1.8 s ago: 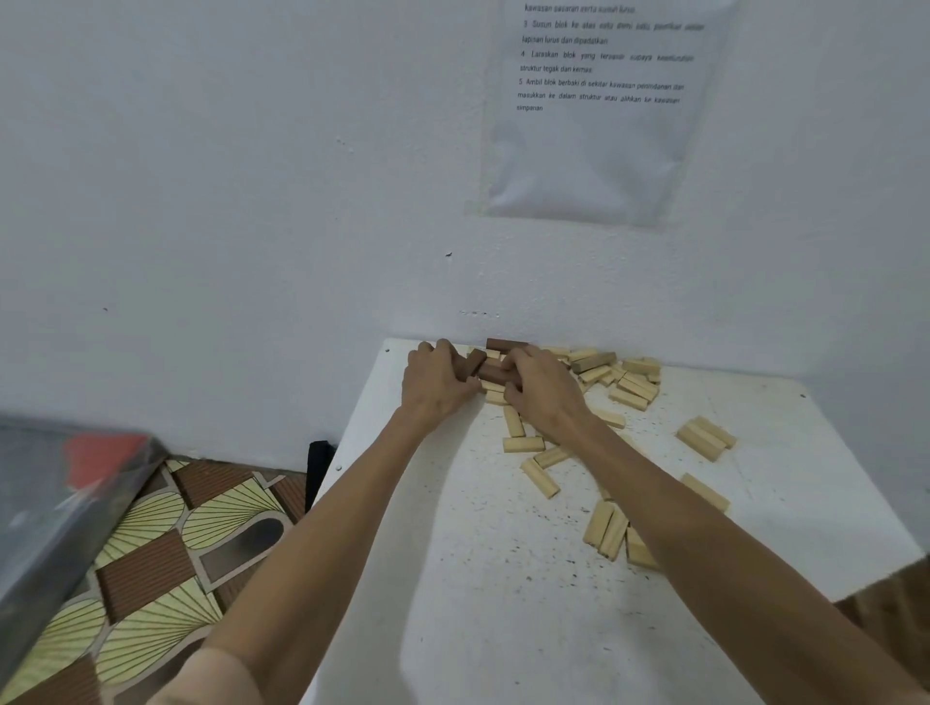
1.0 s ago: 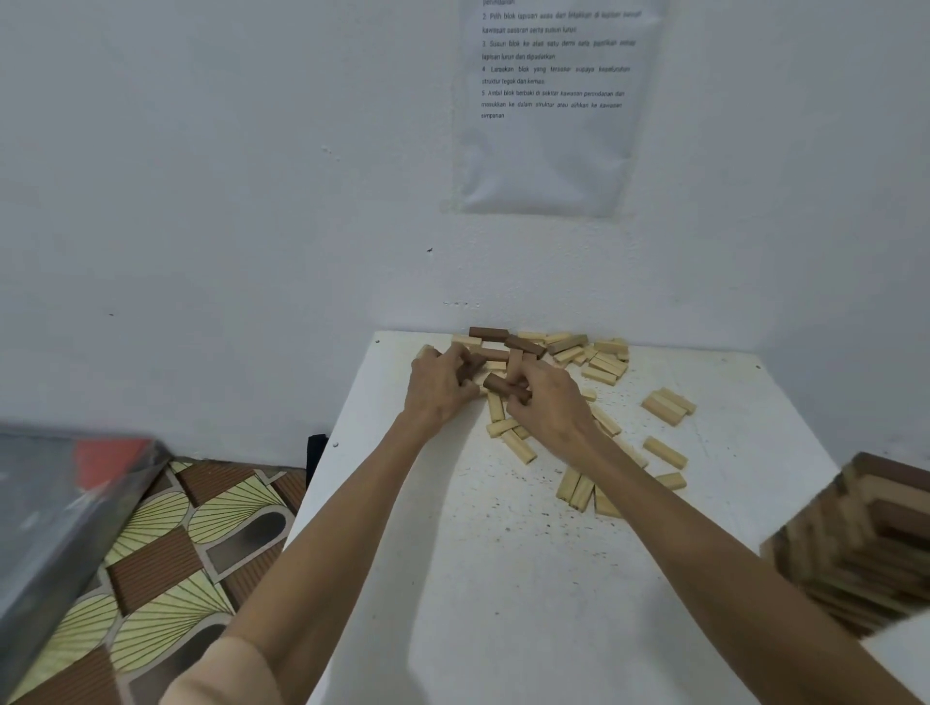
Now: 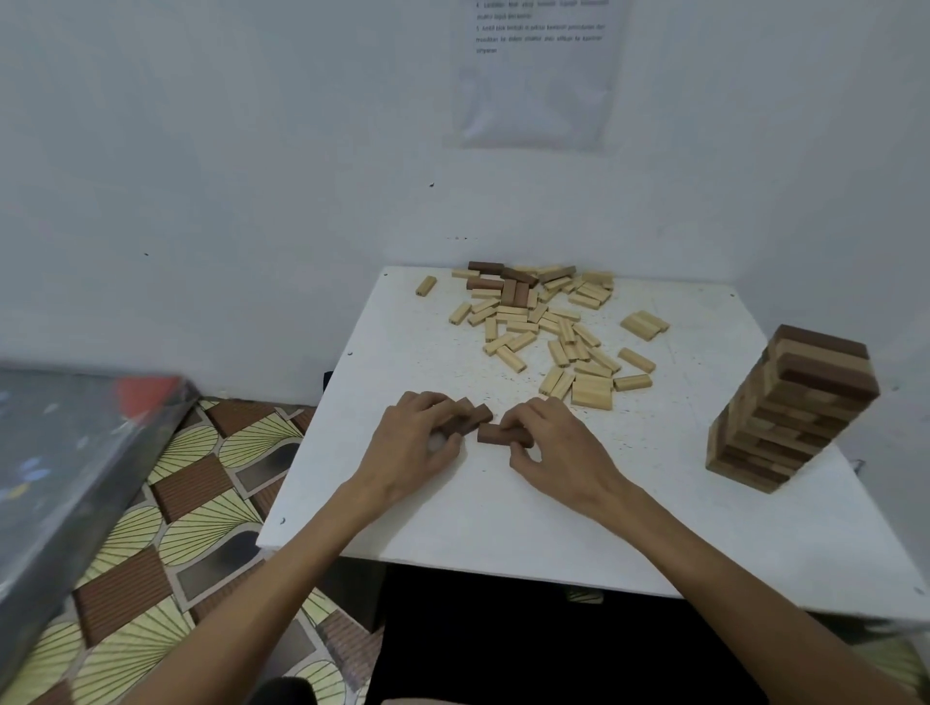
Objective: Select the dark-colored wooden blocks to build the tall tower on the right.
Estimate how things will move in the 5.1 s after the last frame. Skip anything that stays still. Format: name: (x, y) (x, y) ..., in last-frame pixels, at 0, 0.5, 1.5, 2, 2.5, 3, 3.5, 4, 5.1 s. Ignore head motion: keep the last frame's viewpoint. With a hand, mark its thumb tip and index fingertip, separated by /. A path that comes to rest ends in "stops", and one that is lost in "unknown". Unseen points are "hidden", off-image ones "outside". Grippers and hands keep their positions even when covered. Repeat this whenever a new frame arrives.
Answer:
reddish-brown wooden block: (472, 420) (467, 427) (471, 428) (469, 429) (480, 409) (598, 328) (760, 314) (815, 329) (813, 337)
dark brown wooden block: (496, 435) (484, 434) (488, 431) (488, 432) (500, 413) (623, 338) (790, 325) (844, 340) (842, 346)
brown wooden block: hidden (506, 438) (506, 433) (506, 432) (520, 413) (652, 341) (829, 329) (886, 345) (881, 355)
left hand: (456, 436)/(468, 411) (450, 457)/(473, 405) (479, 459)/(482, 402) (482, 458)/(484, 407) (493, 431)/(500, 391) (615, 357)/(625, 315) (777, 349)/(787, 305) (844, 358)/(845, 322) (841, 369)/(838, 310)
right hand: (517, 445)/(507, 428) (504, 443)/(519, 404) (489, 463)/(493, 410) (489, 459)/(494, 416) (506, 432)/(506, 397) (626, 356)/(632, 321) (793, 349)/(804, 298) (848, 360)/(859, 306) (851, 373)/(861, 310)

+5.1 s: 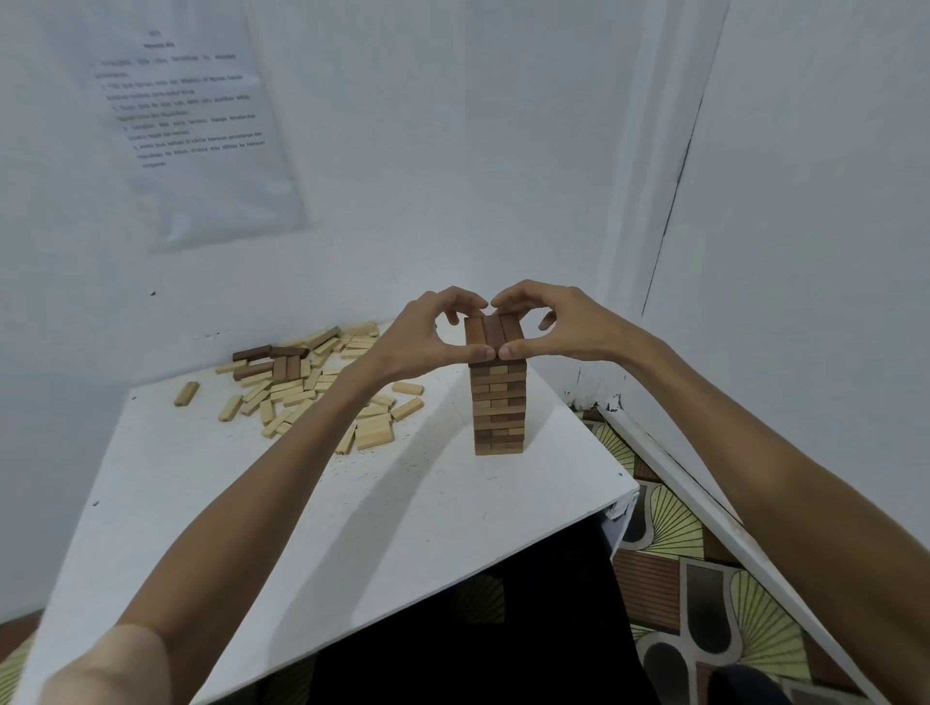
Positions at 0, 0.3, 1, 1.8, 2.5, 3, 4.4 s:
left hand: (492, 348)/(485, 307) (492, 346)/(484, 306) (493, 348)/(483, 306) (488, 374)/(477, 311) (497, 361)/(482, 306) (436, 332)/(457, 332) (449, 344)/(499, 344)
right hand: (503, 348)/(498, 303) (502, 347)/(497, 303) (502, 349)/(497, 305) (512, 364)/(504, 304) (504, 356)/(500, 300) (556, 327)/(515, 336) (535, 336)/(499, 336)

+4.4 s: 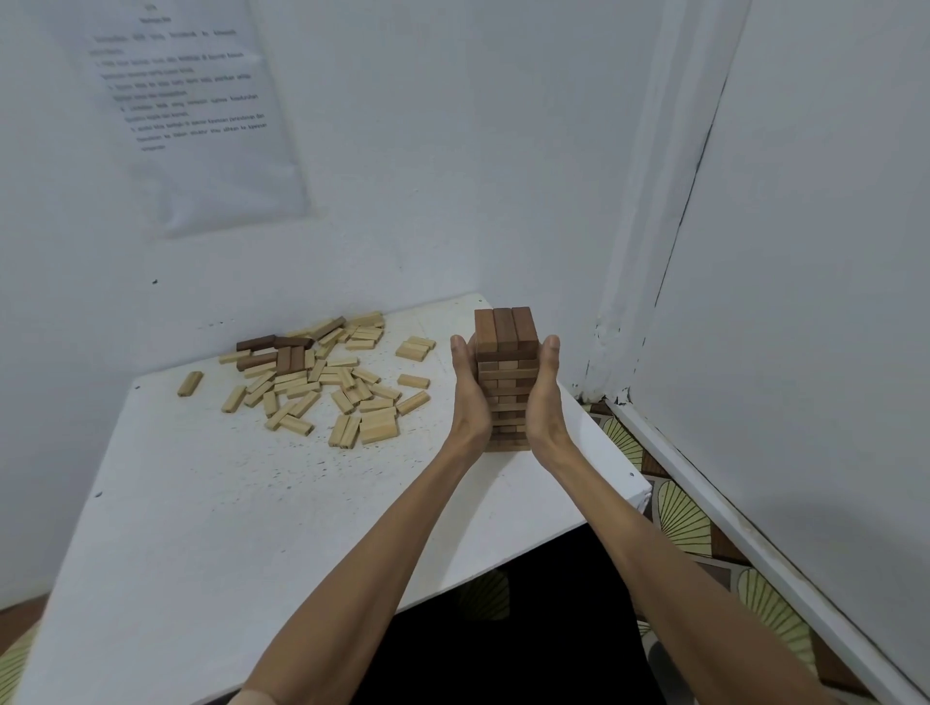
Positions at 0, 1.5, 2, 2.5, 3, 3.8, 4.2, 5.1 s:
medium brown wooden block: (256, 360) (256, 360) (256, 360) (256, 360) (258, 364) (223, 366) (256, 445) (305, 482)
light brown wooden block: (283, 360) (283, 360) (283, 360) (283, 360) (287, 375) (278, 374) (293, 459) (311, 512)
light brown wooden block: (298, 358) (298, 358) (298, 358) (301, 366) (304, 374) (277, 363) (293, 445) (309, 495)
left hand: (456, 338)/(508, 338) (275, 328)/(270, 307) (235, 342)/(230, 327) (234, 358)/(262, 337) (239, 368)/(252, 369) (219, 384)/(223, 377) (241, 466)/(254, 450) (315, 526)/(295, 458)
right hand: (547, 331)/(508, 330) (323, 315)/(328, 284) (283, 337)/(285, 312) (291, 358)/(278, 350) (310, 369)/(280, 364) (279, 381)/(285, 358) (296, 470)/(305, 444) (319, 518)/(316, 462)

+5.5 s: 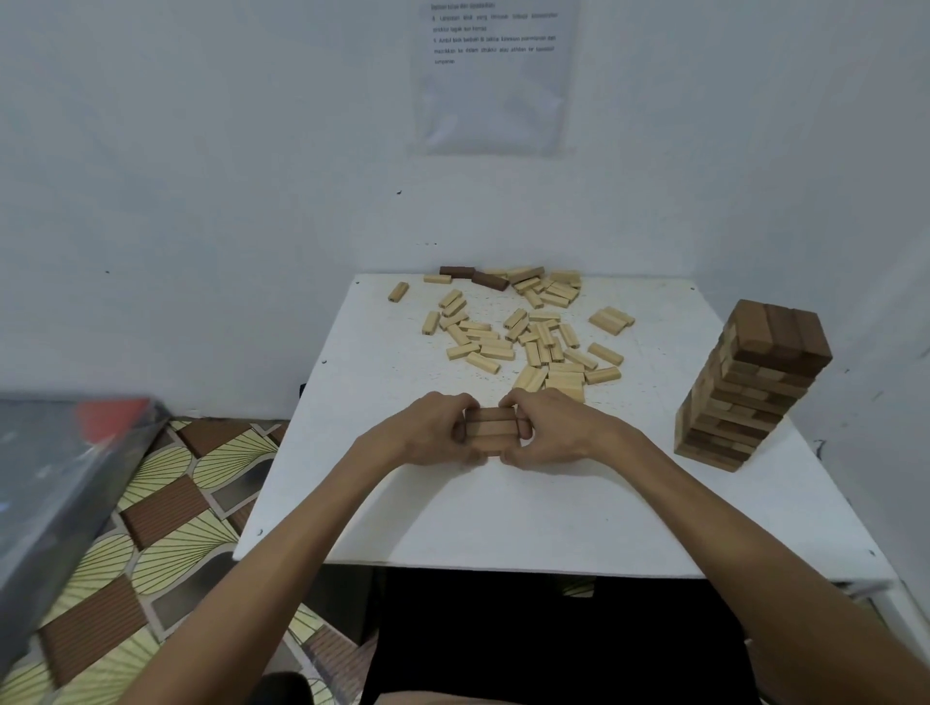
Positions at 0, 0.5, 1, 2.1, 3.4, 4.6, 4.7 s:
medium brown wooden block: (490, 414) (490, 415) (490, 415) (488, 414) (569, 295) (793, 295) (795, 295)
light brown wooden block: (493, 443) (492, 444) (490, 444) (488, 445) (566, 324) (790, 323) (793, 323)
light brown wooden block: (491, 429) (492, 428) (490, 428) (488, 429) (567, 309) (791, 307) (794, 308)
left hand: (483, 457)/(475, 413) (483, 457)/(474, 416) (483, 458)/(472, 413) (475, 459)/(474, 420) (543, 336)/(548, 304) (770, 327)/(770, 297) (771, 327)/(770, 298)
right hand: (502, 454)/(502, 407) (503, 457)/(500, 411) (505, 457)/(503, 417) (502, 457)/(500, 407) (590, 338)/(583, 305) (826, 341)/(817, 304) (825, 342)/(817, 304)

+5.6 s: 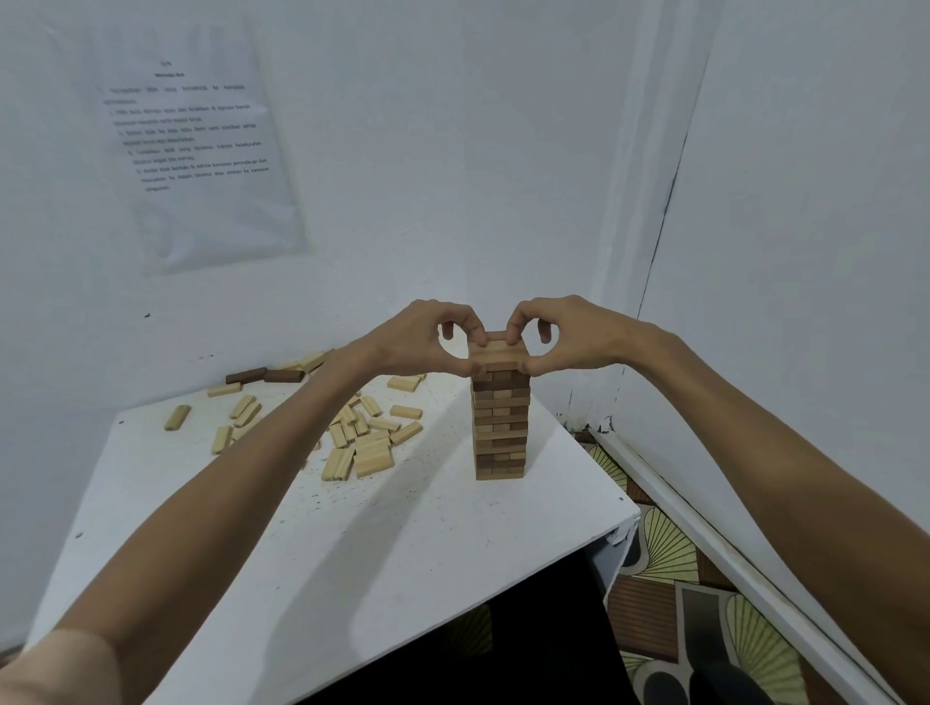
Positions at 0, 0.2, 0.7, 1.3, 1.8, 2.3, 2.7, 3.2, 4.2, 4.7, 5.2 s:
dark reddish wooden block: (246, 375) (246, 375) (246, 375) (246, 375) hidden hidden hidden (255, 374) (243, 383) (238, 384) (231, 400)
dark brown wooden block: (283, 375) (283, 375) (283, 375) (283, 375) (283, 375) (283, 375) (283, 375) (283, 375) (267, 381) (270, 385) (273, 401)
grayish tan wooden block: hidden hidden hidden hidden hidden hidden hidden (320, 365) (278, 373) (279, 378) (286, 393)
left hand: (482, 367)/(482, 344) (483, 368)/(481, 341) (482, 373)/(477, 326) (416, 337)/(416, 318) (297, 384)/(298, 367) (237, 387)/(241, 378) (244, 371)/(246, 362) (244, 380)/(250, 373) (225, 390)/(235, 379) (223, 391)/(230, 382) (228, 411)/(230, 403)
right hand: (522, 365)/(511, 339) (521, 367)/(511, 341) (521, 369)/(503, 323) (448, 338)/(440, 300) (330, 378)/(327, 350) (301, 374)/(296, 363) (312, 367)/(307, 359) (328, 362)/(322, 356) (276, 376)/(265, 357) (278, 382)/(267, 370) (280, 403)/(272, 387)

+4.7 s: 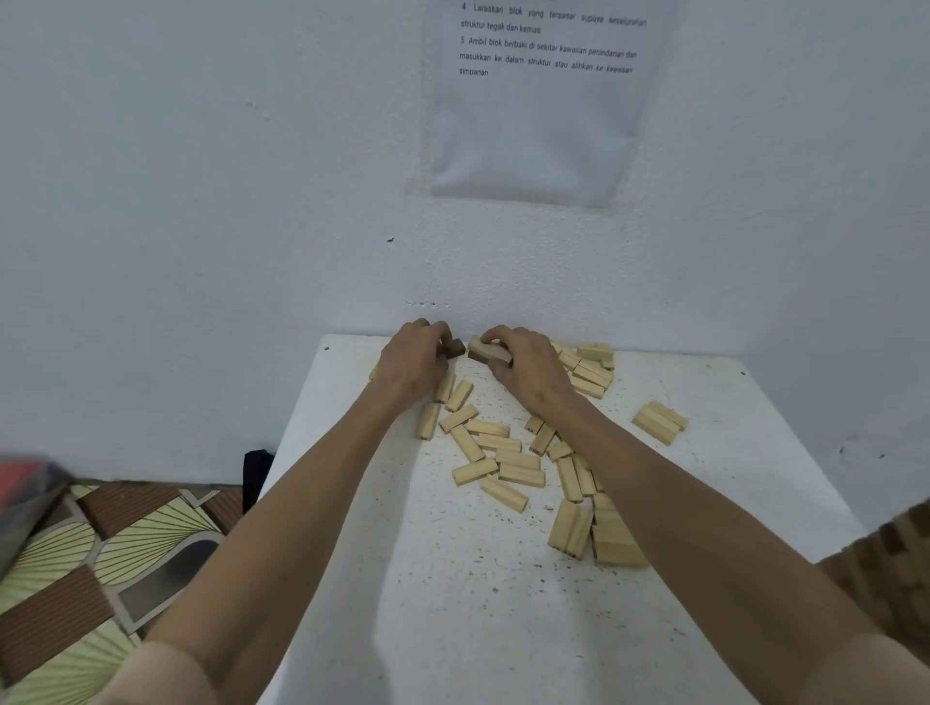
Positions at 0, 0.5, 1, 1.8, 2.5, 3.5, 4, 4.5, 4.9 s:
dark reddish wooden block: (452, 349) (467, 396) (487, 632) (535, 641) (519, 659) (523, 680) (525, 689) (617, 591) (823, 555)
dark brown wooden block: (482, 359) (509, 406) (540, 627) (555, 630) (534, 611) (535, 640) (536, 644) (615, 541) (781, 499)
grayish tan wooden block: (490, 350) (521, 399) (552, 624) (552, 669) (565, 629) (567, 648) (572, 657) (660, 559) (852, 521)
left hand: (434, 352)/(443, 342) (457, 403)/(463, 395) (475, 629)/(482, 613) (544, 638)/(536, 592) (491, 679)/(508, 584) (537, 697)/(528, 612) (537, 694)/(534, 624) (605, 587)/(613, 523) (773, 541)/(782, 469)
right hand: (495, 362)/(487, 341) (521, 417)/(516, 391) (558, 652)/(542, 612) (547, 689)/(553, 609) (581, 627)/(567, 587) (550, 696)/(546, 618) (555, 697)/(549, 633) (639, 594)/(637, 527) (823, 561)/(813, 481)

